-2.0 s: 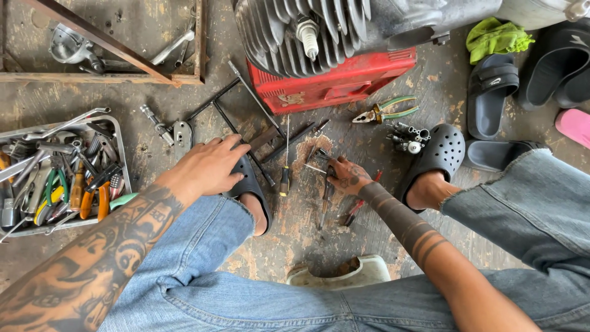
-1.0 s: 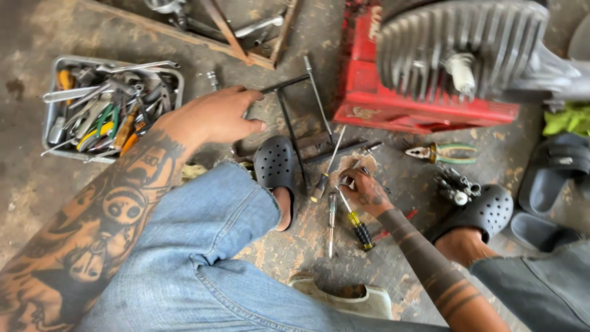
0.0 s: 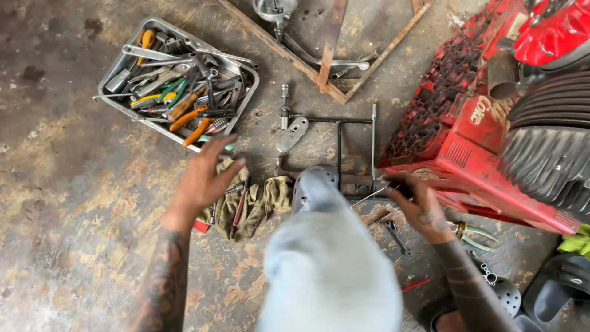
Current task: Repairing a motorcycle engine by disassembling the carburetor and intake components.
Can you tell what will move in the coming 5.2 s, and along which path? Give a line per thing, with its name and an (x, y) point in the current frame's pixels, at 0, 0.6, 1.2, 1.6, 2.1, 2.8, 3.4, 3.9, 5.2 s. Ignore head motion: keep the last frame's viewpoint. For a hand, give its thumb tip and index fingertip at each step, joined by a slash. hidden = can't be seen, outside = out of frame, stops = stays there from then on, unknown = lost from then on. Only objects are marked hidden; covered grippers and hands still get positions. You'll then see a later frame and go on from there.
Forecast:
grey metal carburetor: (481, 268) hidden hidden hidden (477, 267) (461, 256) (572, 259) outside hidden
left hand: (244, 161)/(238, 135) (199, 200)/(188, 181) (241, 193)/(233, 165) (392, 181)/(437, 129) (443, 270)/(461, 241) (442, 243)/(439, 216) outside outside outside
right hand: (389, 192)/(388, 176) (366, 150)/(359, 133) (373, 165)/(363, 138) (518, 284)/(512, 254) (472, 287)/(500, 270) (464, 272)/(481, 257) outside outside unknown

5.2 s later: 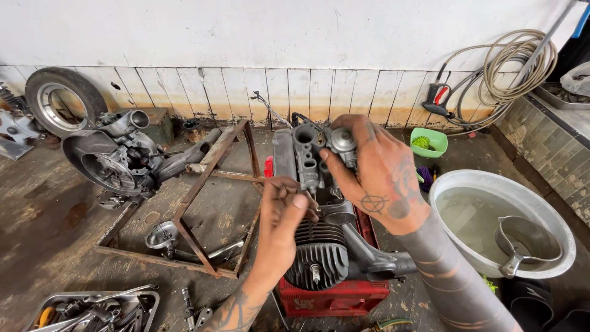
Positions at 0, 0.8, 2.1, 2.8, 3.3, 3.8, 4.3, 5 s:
grey metal carburetor: (323, 155) (328, 144) (317, 159) (317, 163) (318, 164) (317, 164) (318, 156) (319, 161)
left hand: (302, 200)/(298, 186) (317, 201)/(322, 200) (307, 206)/(292, 180) stops
right hand: (329, 151)/(340, 123) (334, 140)/(349, 116) (321, 152)/(328, 139) (320, 158)/(328, 142) (322, 160)/(326, 144) (321, 162)/(327, 144) (324, 151)/(330, 137) (322, 158)/(329, 144)

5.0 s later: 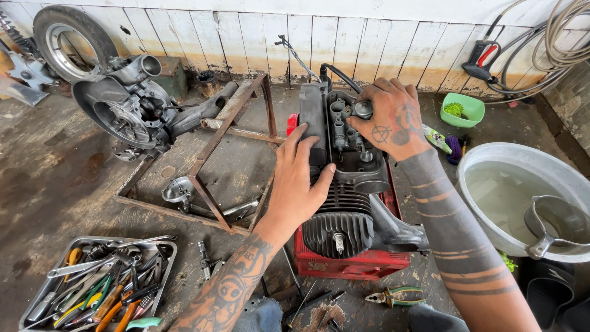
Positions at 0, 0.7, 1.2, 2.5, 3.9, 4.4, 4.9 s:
left hand: (333, 169)/(320, 139) (332, 168)/(321, 139) (333, 169)/(322, 140) (332, 169)/(322, 140) (279, 250)/(276, 203) (282, 296)/(278, 268) (276, 296)/(276, 270)
right hand: (352, 119)/(362, 103) (353, 124)/(352, 106) (352, 126)/(350, 108) (362, 116)/(363, 110) (461, 243)/(469, 237) outside/(360, 330) outside/(354, 320)

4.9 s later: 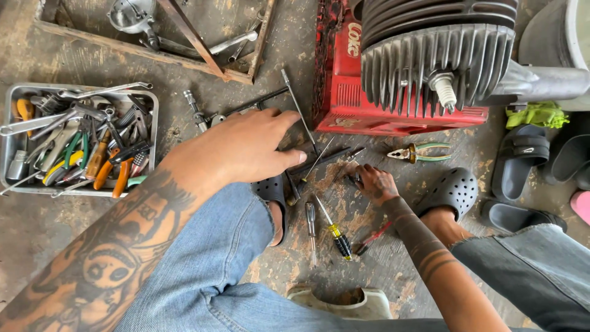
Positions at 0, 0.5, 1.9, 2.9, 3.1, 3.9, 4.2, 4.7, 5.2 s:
left hand: (297, 156)/(291, 121) (309, 128)/(301, 83) outside outside outside outside outside outside outside
right hand: (357, 185)/(358, 171) (359, 194)/(356, 172) outside outside outside outside outside outside outside

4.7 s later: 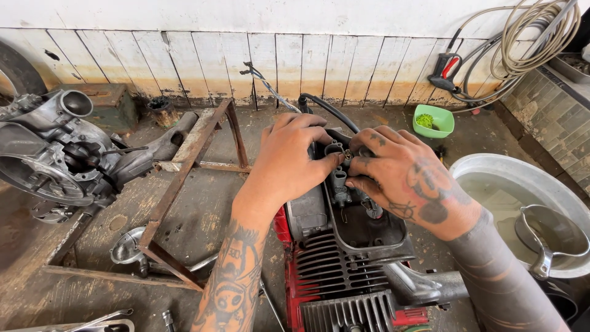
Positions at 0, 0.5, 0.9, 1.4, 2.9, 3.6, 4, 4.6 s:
left hand: (338, 158)/(328, 151) (338, 158)/(327, 151) (343, 183)/(329, 146) (341, 190)/(335, 145) (338, 187)/(334, 136) (342, 186)/(336, 136) (339, 188)/(334, 139) (339, 186)/(332, 142)

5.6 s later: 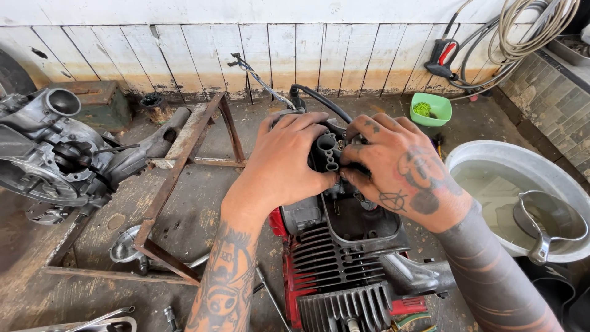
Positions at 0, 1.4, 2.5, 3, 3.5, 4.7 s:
left hand: (331, 178)/(324, 133) (337, 176)/(327, 124) outside outside outside/(243, 312) (268, 145)/(264, 115)
right hand: (351, 172)/(351, 163) (356, 167)/(352, 146) outside outside/(347, 322) outside (305, 135)/(305, 132)

